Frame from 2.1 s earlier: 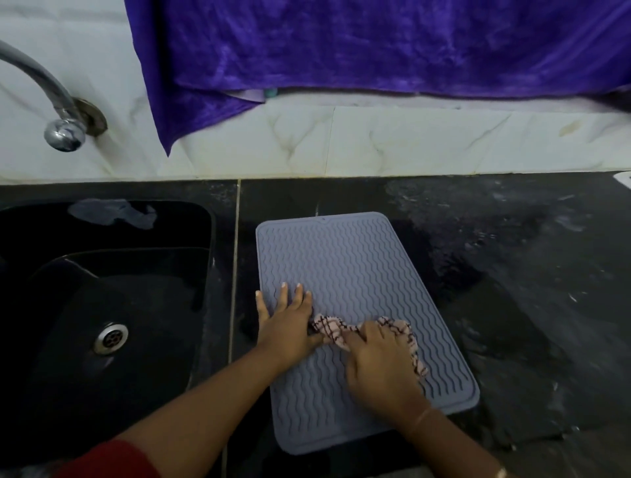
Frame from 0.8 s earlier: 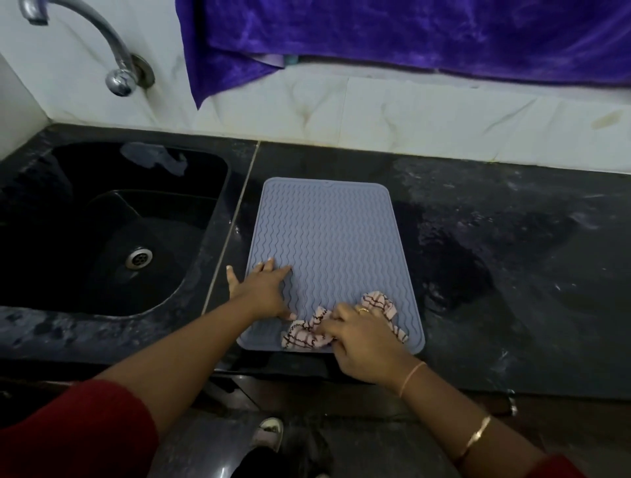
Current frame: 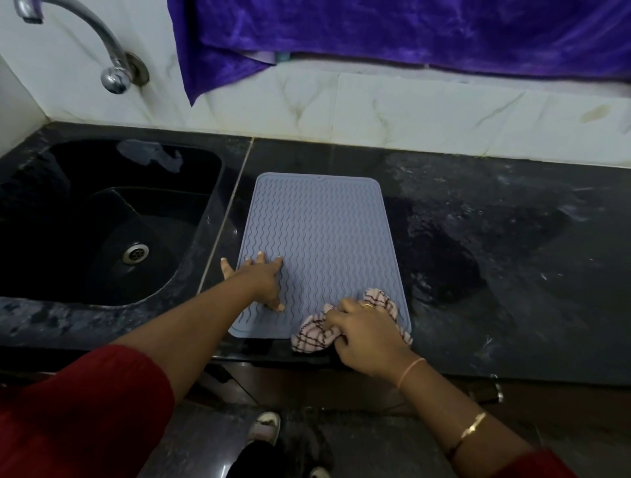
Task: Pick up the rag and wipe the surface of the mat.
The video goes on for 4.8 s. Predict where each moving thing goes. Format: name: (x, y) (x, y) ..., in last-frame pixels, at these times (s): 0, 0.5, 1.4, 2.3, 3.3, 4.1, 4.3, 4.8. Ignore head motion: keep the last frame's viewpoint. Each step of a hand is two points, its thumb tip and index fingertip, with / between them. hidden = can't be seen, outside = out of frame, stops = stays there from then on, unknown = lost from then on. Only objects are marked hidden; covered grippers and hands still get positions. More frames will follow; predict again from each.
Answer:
pink checkered rag: (347, 322) (349, 286) (328, 203) (323, 206) (334, 206) (330, 210) (332, 214) (329, 223)
left hand: (282, 308)/(278, 253) (280, 309)/(276, 252) (306, 234)/(307, 181) (306, 234)/(306, 184) (305, 233)/(308, 178) stops
right hand: (337, 333)/(322, 322) (341, 259)/(340, 259) (317, 187)/(335, 169) (318, 177)/(315, 174) (333, 187)/(332, 176) (326, 216)/(327, 194) (333, 202)/(330, 192) (328, 227)/(324, 207)

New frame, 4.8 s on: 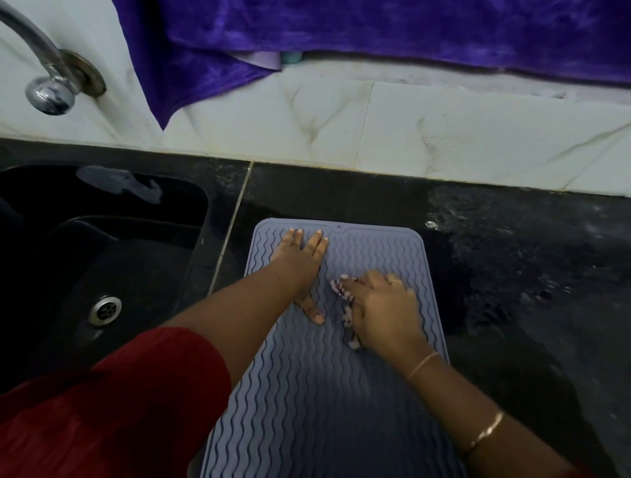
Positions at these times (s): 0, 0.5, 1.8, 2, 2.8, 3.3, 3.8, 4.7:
pink checkered rag: (353, 307) (355, 307) (367, 334) (367, 411) (347, 457) (372, 447) (370, 415) outside
left hand: (320, 319)/(324, 233) (321, 315)/(326, 229) (318, 318)/(325, 285) (308, 324)/(324, 282) (320, 367)/(321, 309) (317, 430)/(317, 345) (320, 433)/(317, 346) (323, 443)/(314, 359)
right hand: (351, 313)/(346, 281) (354, 305)/(345, 282) (353, 307)/(351, 279) (359, 391)/(342, 359) outside/(338, 445) (353, 424)/(336, 391) (350, 374)/(336, 348) outside

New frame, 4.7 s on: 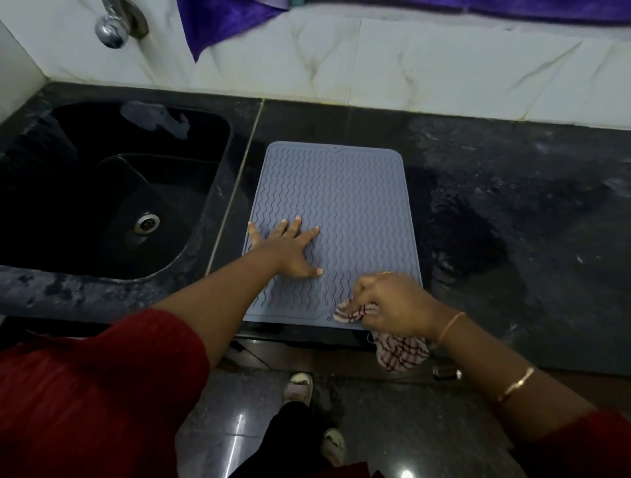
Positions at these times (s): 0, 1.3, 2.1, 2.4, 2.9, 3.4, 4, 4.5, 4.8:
pink checkered rag: (386, 333) (382, 343) (359, 297) (351, 275) (372, 303) (395, 209) (368, 154) (374, 162) (378, 165)
left hand: (322, 270)/(316, 223) (323, 273)/(315, 227) (320, 277)/(316, 227) (321, 276)/(315, 226) (322, 276)/(315, 226) (332, 211)/(313, 187) (336, 208)/(333, 152) (332, 206)/(335, 147) (331, 206)/(335, 147)
right hand: (357, 318)/(343, 311) (363, 335)/(349, 318) (346, 284)/(338, 268) (335, 299)/(347, 253) (345, 305)/(350, 294) (400, 175)/(391, 192) (357, 131)/(363, 128) (367, 159)/(361, 151) (373, 155)/(373, 149)

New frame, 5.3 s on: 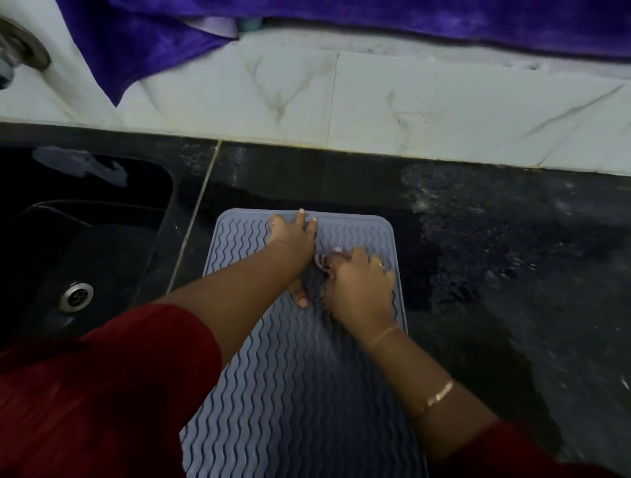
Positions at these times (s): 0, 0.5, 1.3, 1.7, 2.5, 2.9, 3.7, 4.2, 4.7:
pink checkered rag: (335, 271) (335, 289) (340, 282) (335, 323) (329, 360) (331, 327) outside (332, 439) outside
left hand: (298, 291)/(314, 221) (299, 291)/(313, 214) (298, 289)/(313, 214) (303, 291)/(312, 213) (304, 343)/(313, 261) (313, 385)/(314, 293) (311, 438)/(306, 343) (313, 441)/(306, 359) (310, 446)/(304, 365)
right hand: (333, 280)/(338, 260) (337, 313)/(339, 295) (341, 277)/(339, 265) (331, 346)/(331, 326) (326, 371)/(322, 351) (331, 338)/(335, 315) outside (333, 457)/(337, 419) outside

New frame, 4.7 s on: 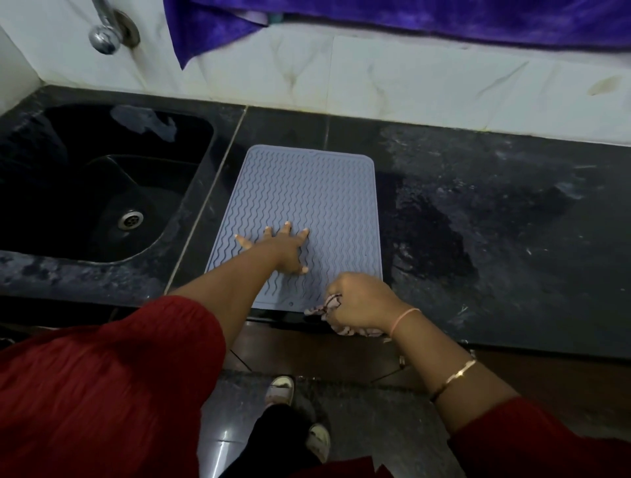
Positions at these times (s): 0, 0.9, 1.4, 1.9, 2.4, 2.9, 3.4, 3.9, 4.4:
pink checkered rag: (345, 315) (372, 182) (321, 159) (351, 164) (370, 159) (350, 159) (347, 173) (360, 165) (354, 149)
left hand: (307, 269)/(305, 226) (300, 213)/(297, 194) (326, 213)/(322, 164) (327, 213)/(317, 156) (328, 212)/(323, 158) (326, 213)/(327, 156) (330, 214)/(332, 163) (326, 214)/(331, 160) (323, 211)/(330, 161)
right hand: (325, 318)/(329, 309) (359, 169)/(359, 167) (322, 163)/(318, 154) (354, 162)/(366, 156) (366, 161)/(372, 159) (350, 162)/(354, 150) (348, 172)/(352, 173) (353, 161)/(359, 158) (347, 150)/(352, 146)

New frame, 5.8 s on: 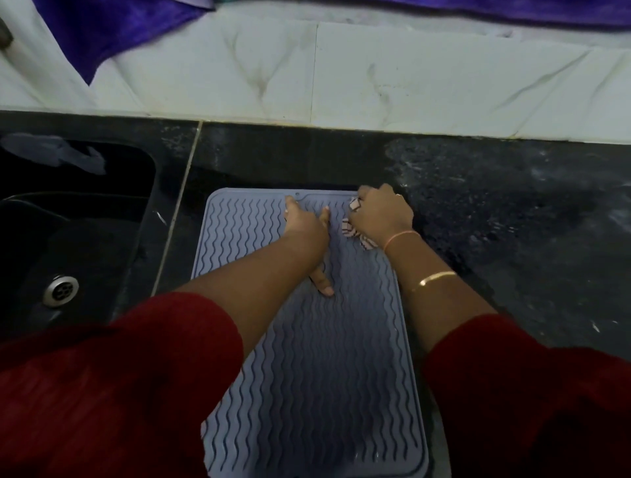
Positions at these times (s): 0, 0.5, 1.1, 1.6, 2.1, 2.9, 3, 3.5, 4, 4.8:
pink checkered rag: (360, 223) (365, 236) (364, 294) (360, 265) (355, 248) (358, 279) (362, 310) (369, 248) (367, 287) (360, 199)
left hand: (319, 279)/(324, 203) (326, 283)/(324, 202) (329, 287)/(324, 202) (327, 283)/(324, 200) (332, 288)/(330, 225) (338, 335)/(327, 253) stops
right hand: (353, 207)/(361, 199) (353, 219)/(364, 207) (355, 279)/(367, 269) (354, 270)/(364, 257) (348, 241)/(357, 228) (349, 295)/(366, 266) (350, 328)/(369, 300) (356, 247)/(369, 223) (361, 280)/(377, 267) (360, 194)/(368, 180)

